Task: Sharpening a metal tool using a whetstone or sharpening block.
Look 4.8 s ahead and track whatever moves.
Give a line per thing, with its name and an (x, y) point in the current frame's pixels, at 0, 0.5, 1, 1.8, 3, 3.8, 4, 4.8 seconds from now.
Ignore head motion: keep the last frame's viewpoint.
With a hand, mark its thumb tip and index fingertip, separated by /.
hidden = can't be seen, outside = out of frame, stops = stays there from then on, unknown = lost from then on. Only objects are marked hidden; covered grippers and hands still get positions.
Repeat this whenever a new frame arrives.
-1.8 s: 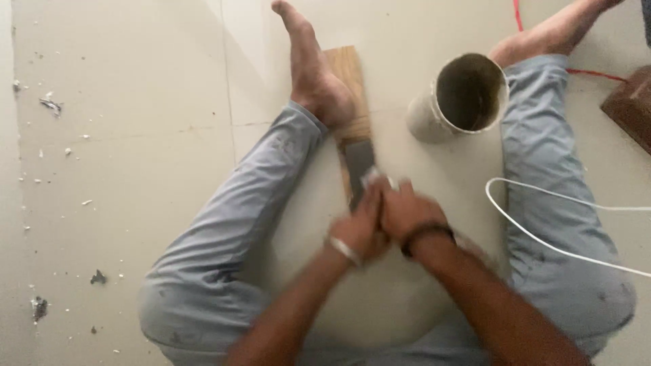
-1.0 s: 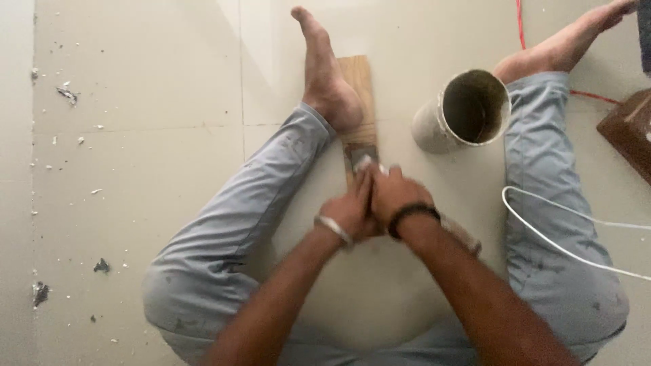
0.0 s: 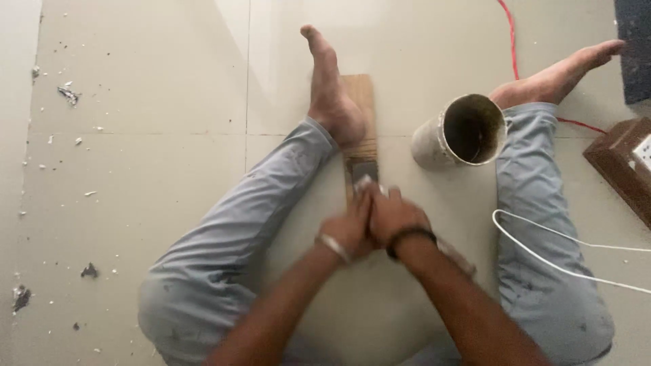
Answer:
metal chisel with wooden handle: (415, 226) (422, 268) (432, 264) (420, 223) (421, 233) (427, 287) (421, 222) (434, 280)
left hand: (385, 249)/(368, 191) (387, 291)/(370, 226) (403, 285)/(381, 220) (390, 249)/(378, 194) (388, 254)/(378, 198) (390, 292)/(380, 231) (390, 242)/(377, 189) (393, 297)/(382, 235)
right hand: (377, 212)/(379, 200) (380, 252)/(378, 233) (390, 245)/(387, 223) (387, 215)/(389, 198) (386, 216)/(387, 202) (386, 255)/(389, 230) (385, 211)/(389, 191) (392, 256)/(389, 235)

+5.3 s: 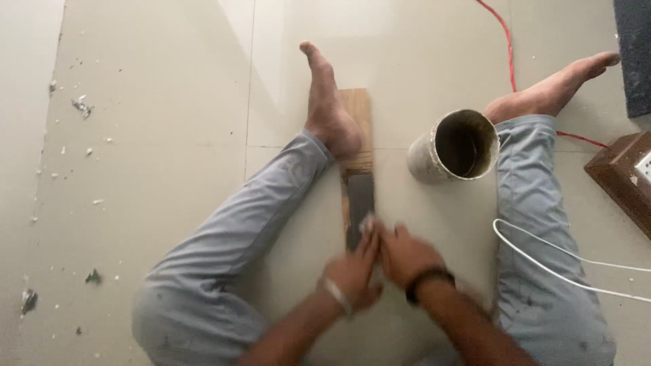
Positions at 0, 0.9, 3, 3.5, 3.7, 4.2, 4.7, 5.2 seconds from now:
metal chisel with wooden handle: (421, 264) (426, 259) (400, 259) (414, 239) (414, 288) (412, 284) (406, 225) (402, 227)
left hand: (378, 285)/(372, 223) (391, 285)/(382, 228) unknown
right hand: (386, 246)/(382, 222) (392, 251)/(391, 229) (449, 178)/(466, 167) (377, 229)/(379, 220) (378, 264)/(374, 241) (373, 254)/(379, 250) (370, 214)/(371, 202) (369, 218)/(375, 208)

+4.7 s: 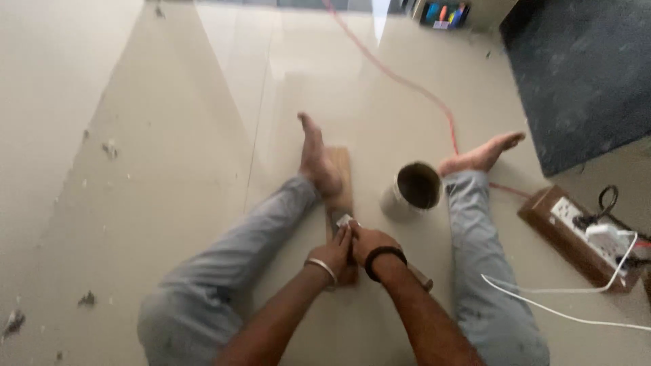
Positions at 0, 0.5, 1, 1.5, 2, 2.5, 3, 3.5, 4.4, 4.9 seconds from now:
metal chisel with wooden handle: (384, 251) (381, 255) (397, 288) (396, 298) (390, 307) (388, 314) (391, 319) (391, 312) (387, 266) (387, 265)
left hand: (325, 119)/(307, 118) (318, 130)/(304, 124) (341, 167)/(306, 122) (338, 146)/(305, 120) (336, 167)/(307, 122) (332, 153)/(311, 130) (307, 130)/(326, 144) unknown
right hand: (354, 242)/(355, 235) (352, 247)/(358, 241) (360, 273)/(365, 267) (357, 278)/(358, 265) (355, 279)/(359, 274) (357, 279)/(358, 262) (358, 281)/(364, 268) (351, 292)/(358, 272) (355, 257)/(357, 251) (356, 260)/(358, 249)

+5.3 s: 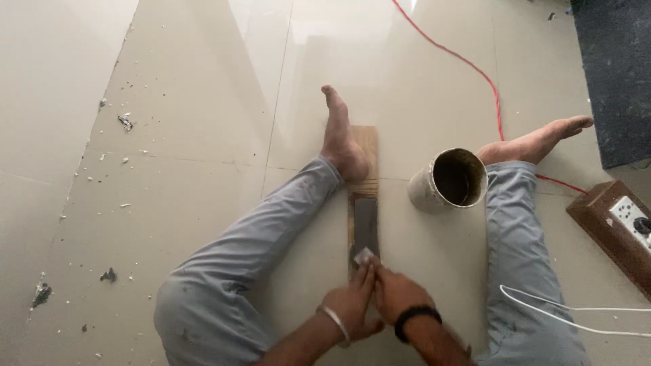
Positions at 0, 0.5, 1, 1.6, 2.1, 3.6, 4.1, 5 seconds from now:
metal chisel with wooden handle: (410, 301) (413, 294) (412, 279) (406, 294) (411, 275) (412, 244) (411, 270) (405, 264)
left hand: (335, 106)/(345, 113) (386, 308)/(375, 242) (380, 296)/(374, 236) (356, 115)/(337, 101) (349, 84)/(339, 81) (389, 263)/(376, 208) (381, 289)/(368, 230) (375, 287)/(362, 225)
right hand: (374, 274)/(375, 258) (380, 264)/(382, 247) (383, 265)/(382, 236) (378, 275)/(377, 251) (373, 266)/(379, 243) (382, 235)/(386, 220) (374, 255)/(373, 233) (371, 249)/(371, 228)

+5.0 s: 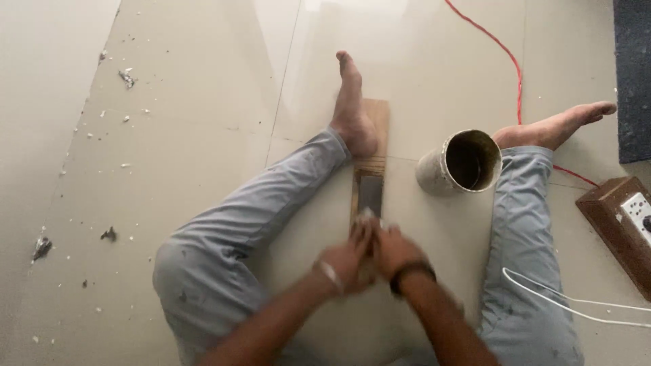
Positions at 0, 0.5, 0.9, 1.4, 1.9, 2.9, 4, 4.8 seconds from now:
metal chisel with wooden handle: (409, 260) (417, 239) (418, 234) (419, 255) (411, 285) (406, 271) (408, 275) (417, 228)
left hand: (376, 281)/(367, 218) (388, 258)/(381, 203) (392, 253)/(382, 202) (390, 274)/(380, 218) (383, 301)/(376, 236) (372, 291)/(364, 229) (371, 291)/(366, 231) (386, 251)/(379, 198)
right hand: (375, 243)/(375, 221) (382, 229)/(388, 208) (385, 224)/(391, 212) (384, 237)/(391, 224) (381, 261)/(382, 241) (380, 256)/(377, 234) (376, 250)/(370, 227) (383, 218)/(388, 199)

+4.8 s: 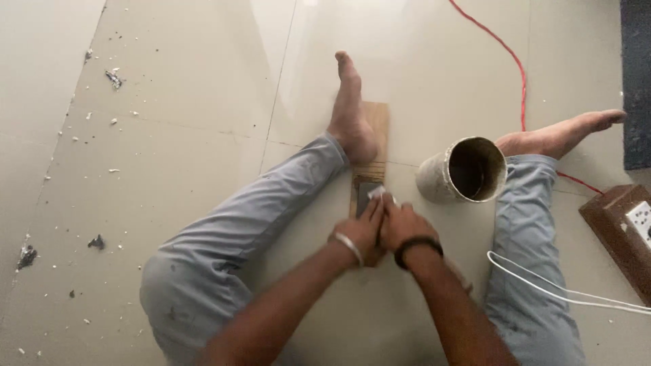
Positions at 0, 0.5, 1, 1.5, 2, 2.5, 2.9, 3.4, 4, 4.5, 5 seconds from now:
metal chisel with wooden handle: (419, 238) (417, 252) (407, 309) (438, 340) outside outside outside (563, 286) (504, 166) (501, 187) (520, 221)
left hand: (386, 261)/(379, 205) (388, 269)/(380, 214) (375, 324)/(371, 259) (378, 318)/(368, 264) outside/(377, 353) outside outside (391, 289)/(403, 192) (432, 150)/(440, 130) (416, 145)/(424, 130) (409, 133)/(417, 129)
right hand: (384, 227)/(389, 207) (381, 236)/(389, 214) (376, 287)/(378, 256) (438, 300)/(420, 284) outside outside outside/(609, 346) (507, 251)/(523, 232) (479, 173)/(480, 170) (470, 182)/(475, 180) (513, 193)/(499, 199)

